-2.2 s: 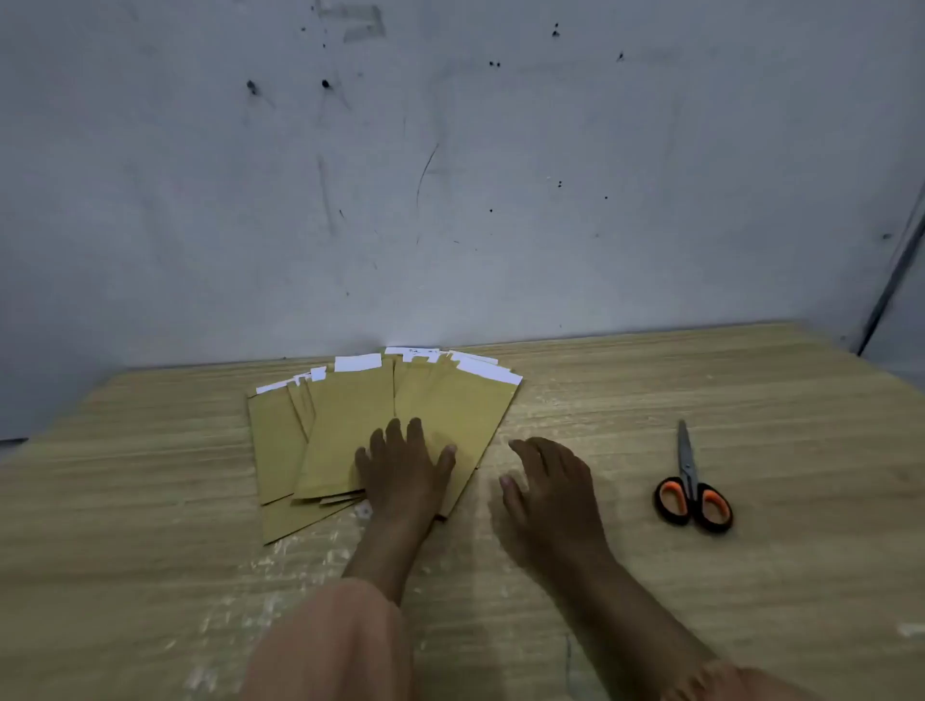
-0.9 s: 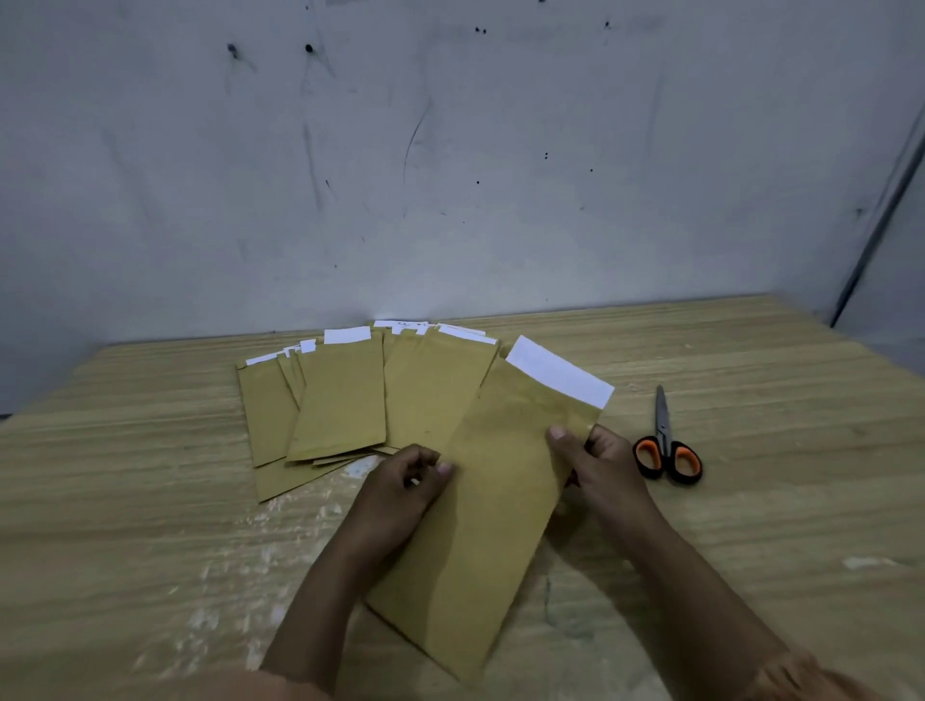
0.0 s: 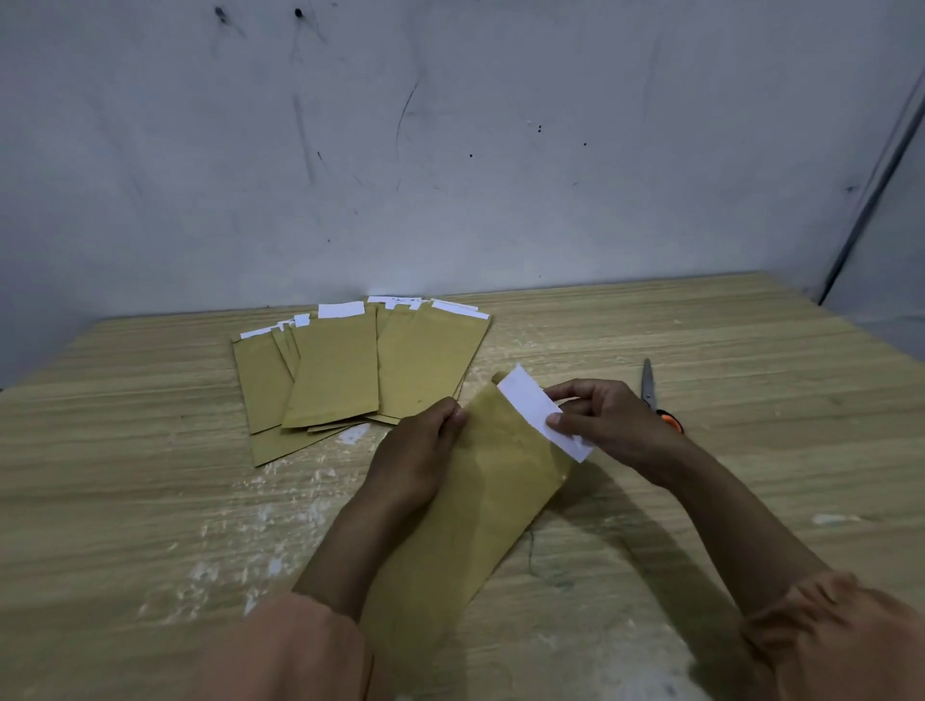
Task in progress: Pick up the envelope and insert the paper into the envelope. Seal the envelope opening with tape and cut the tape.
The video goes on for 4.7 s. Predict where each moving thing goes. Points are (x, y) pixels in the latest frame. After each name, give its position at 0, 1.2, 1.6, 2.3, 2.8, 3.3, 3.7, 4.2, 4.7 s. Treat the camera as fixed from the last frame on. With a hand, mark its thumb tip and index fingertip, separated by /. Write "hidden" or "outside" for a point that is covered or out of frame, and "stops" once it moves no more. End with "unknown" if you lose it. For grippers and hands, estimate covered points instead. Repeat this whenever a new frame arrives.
brown envelope: (462, 520) (446, 521) (447, 521) (446, 519) (466, 557) (501, 591) (505, 596) (535, 594) (535, 574)
white paper: (543, 412) (544, 447) (538, 441) hidden hidden hidden hidden hidden hidden
left hand: (463, 405)/(450, 439) (473, 402)/(460, 430) (477, 400)/(463, 431) (477, 399)/(468, 418) (457, 416)/(457, 449) (491, 455)/(501, 397) (512, 463)/(523, 450) (510, 451)/(522, 448) (536, 403)/(526, 385)
right hand: (542, 419)/(533, 398) (532, 470)/(520, 405) (533, 464)/(519, 405) (533, 469)/(516, 400) (529, 455)/(532, 430) (558, 450)/(546, 445) (544, 491)/(556, 492) (543, 469)/(540, 463) (549, 469)/(549, 455)

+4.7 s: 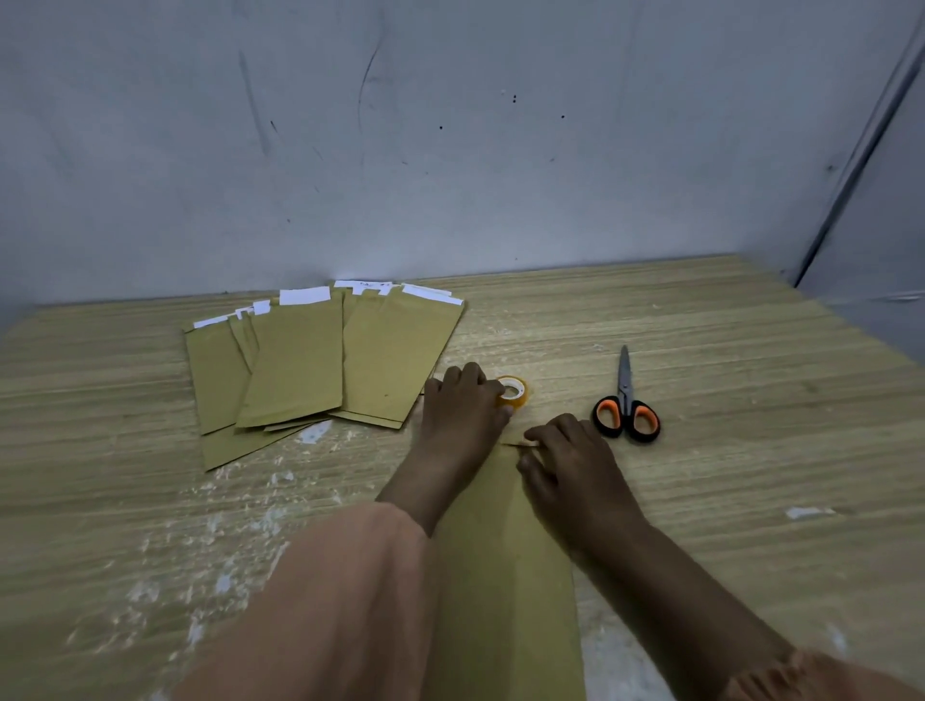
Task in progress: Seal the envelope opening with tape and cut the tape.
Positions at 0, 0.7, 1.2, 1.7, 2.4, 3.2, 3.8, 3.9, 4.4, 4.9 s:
yellow tape roll: (510, 392) (492, 395) (481, 405) (481, 408) (444, 412) (443, 415) (439, 413) (439, 414) (445, 415) (448, 416)
left hand: (509, 396)/(499, 376) (483, 402)/(486, 388) (473, 412)/(475, 395) (492, 387)/(472, 421) (476, 403)/(445, 429) (478, 412)/(468, 422) (481, 418)/(459, 429) (482, 420)/(457, 431) (479, 427)/(454, 432) (481, 433)/(451, 432)
right hand: (521, 465)/(523, 450) (549, 392)/(548, 362) (514, 399)/(511, 407) (537, 388)/(538, 407) (550, 406)/(549, 429) (548, 414)/(546, 436) (549, 427)/(554, 441) (549, 427)/(554, 441) (543, 432)/(553, 448) (541, 434)/(554, 451)

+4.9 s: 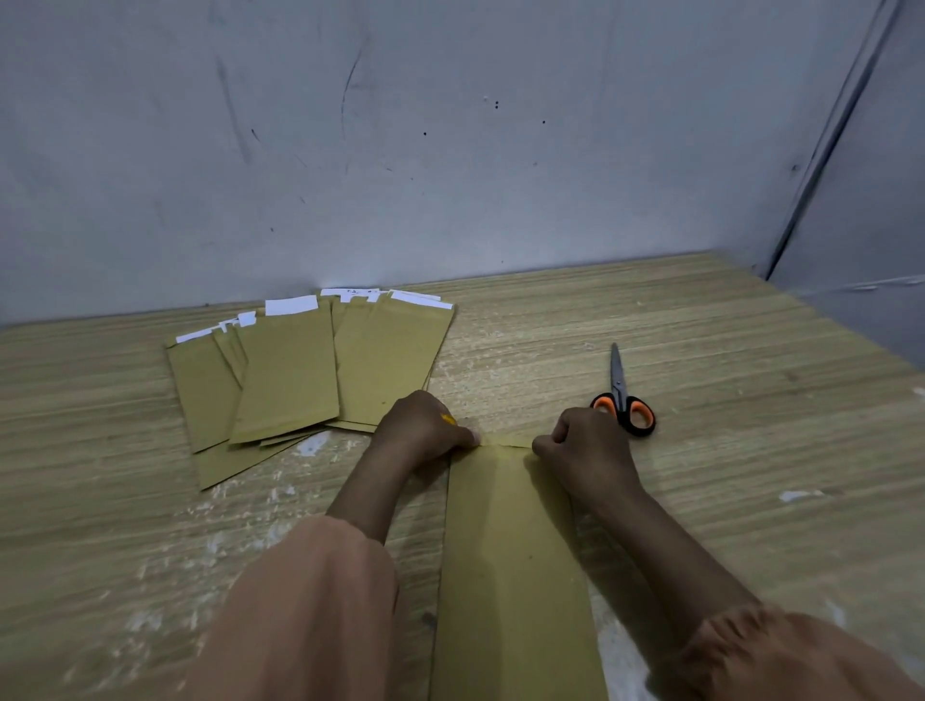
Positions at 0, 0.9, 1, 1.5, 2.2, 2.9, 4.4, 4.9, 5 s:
brown envelope: (515, 569) (516, 567) (516, 568) (516, 572) (517, 565) (519, 560) (527, 556) (540, 553) (540, 552)
left hand: (481, 436)/(451, 436) (476, 443)/(452, 440) (478, 444)/(452, 439) (477, 442)/(448, 439) (476, 437)/(453, 439) (463, 422)/(440, 441) (441, 429)/(422, 450) (443, 440)/(415, 439) (442, 442)/(416, 447)
right hand: (541, 434)/(555, 450) (544, 443)/(562, 451) (546, 442)/(566, 446) (552, 448)/(580, 448) (490, 426)/(490, 426) (481, 431)/(487, 439) (456, 437)/(463, 446) stops

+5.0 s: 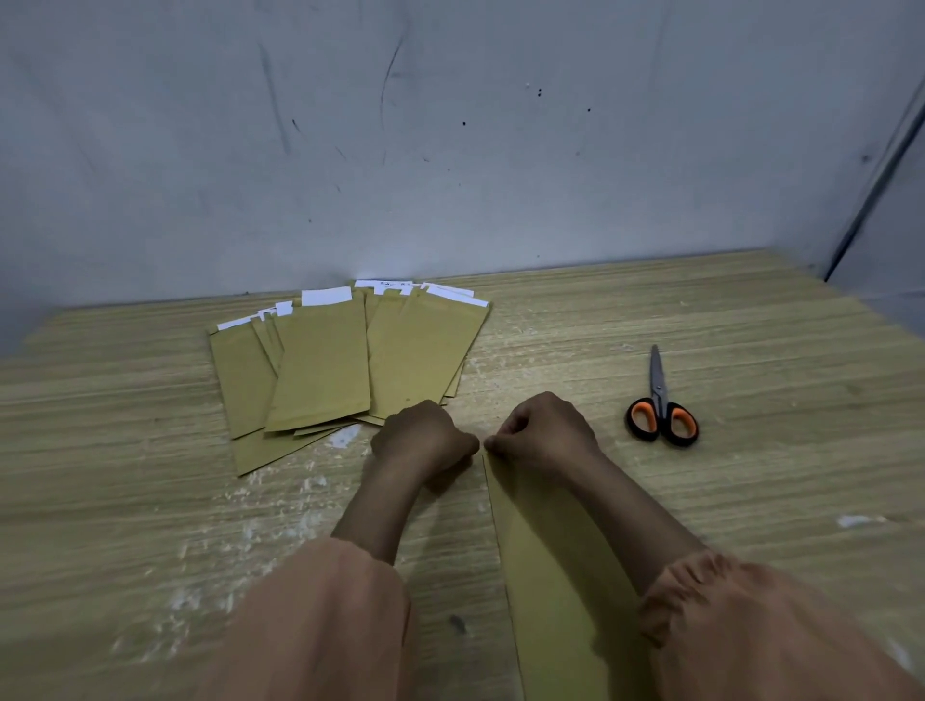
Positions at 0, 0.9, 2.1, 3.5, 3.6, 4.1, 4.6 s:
brown envelope: (572, 564) (582, 578) (585, 593) stops
black and orange scissors: (661, 399) (661, 399) (644, 406) (531, 544) (520, 534) (509, 520) (507, 524)
left hand: (472, 440)/(445, 444) (463, 429)/(449, 451) (457, 434)/(452, 460) (454, 428)/(452, 448) (453, 428)/(455, 446) (446, 428)/(453, 443) (445, 427)/(446, 440)
right hand: (482, 439)/(493, 448) (479, 443)/(494, 446) (648, 411)/(661, 412) (535, 483)/(508, 558) (524, 473)/(499, 547) (508, 467)/(483, 528) (500, 473)/(480, 526)

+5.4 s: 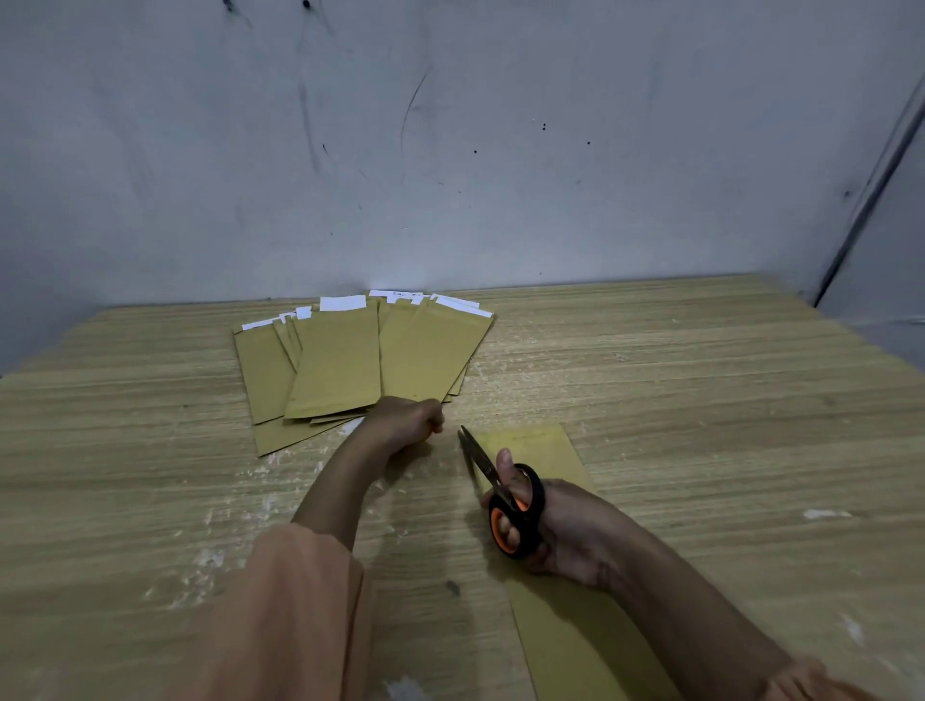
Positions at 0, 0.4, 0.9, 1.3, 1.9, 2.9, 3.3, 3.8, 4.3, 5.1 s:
brown envelope: (567, 552) (567, 552) (567, 552) (567, 552) (567, 552) (567, 552) (567, 552) (558, 533) (555, 517) (560, 504)
black and orange scissors: (500, 487) (500, 491) (500, 492) (498, 492) (497, 492) (523, 478) (615, 453) (646, 450) (639, 451) (659, 461)
left hand: (435, 417)/(438, 426) (427, 449)/(425, 449) (423, 448)/(420, 459) (432, 449)/(420, 457) (431, 451)/(416, 442) (454, 422)/(464, 428) (467, 424)/(461, 428) (465, 415)/(468, 423) (471, 403)/(480, 406) (474, 393)/(482, 387)
right hand: (493, 447)/(477, 503) (489, 453)/(476, 507) (486, 454)/(477, 508) (483, 457)/(476, 509) (481, 456)/(476, 511) (509, 458)/(510, 512) (605, 469)/(637, 453) (649, 446)/(659, 443) (642, 435)/(637, 429) (573, 404)/(571, 402)

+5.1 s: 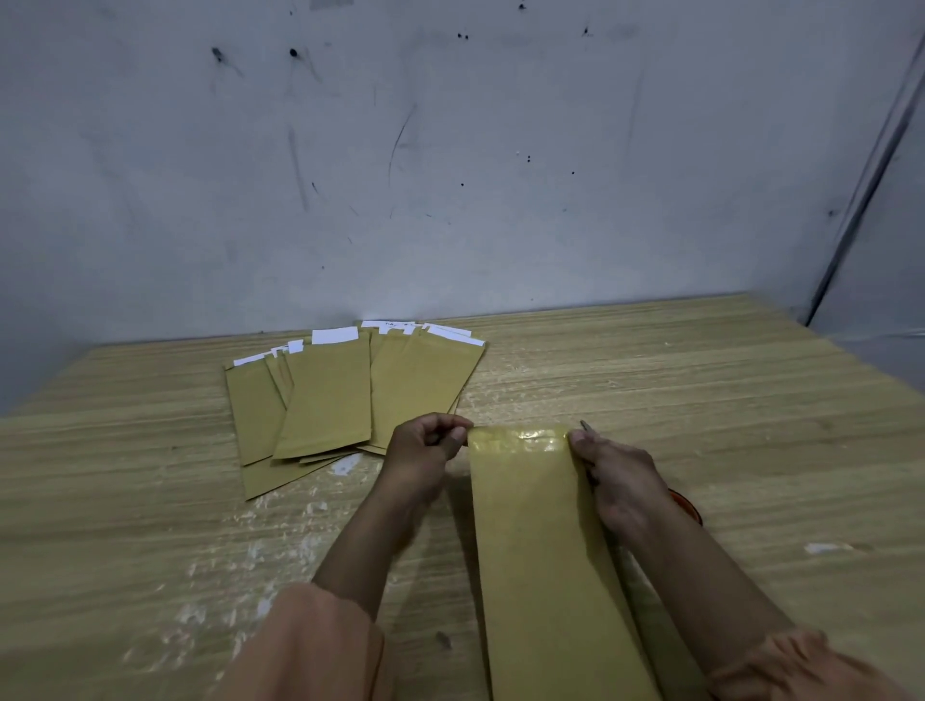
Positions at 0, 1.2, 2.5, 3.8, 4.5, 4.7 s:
brown envelope: (546, 556) (565, 522) (610, 468) (715, 396) (717, 368) (729, 357)
left hand: (464, 429)/(472, 423) (489, 396)/(503, 419) (516, 374)/(532, 386) (670, 371)/(658, 355) (673, 350)/(658, 327) (668, 347)/(665, 341)
right hand: (564, 437)/(563, 436) (586, 404)/(586, 400) (598, 413)/(608, 399) (681, 355)/(677, 338) (686, 326)/(687, 312) (696, 330)/(691, 337)

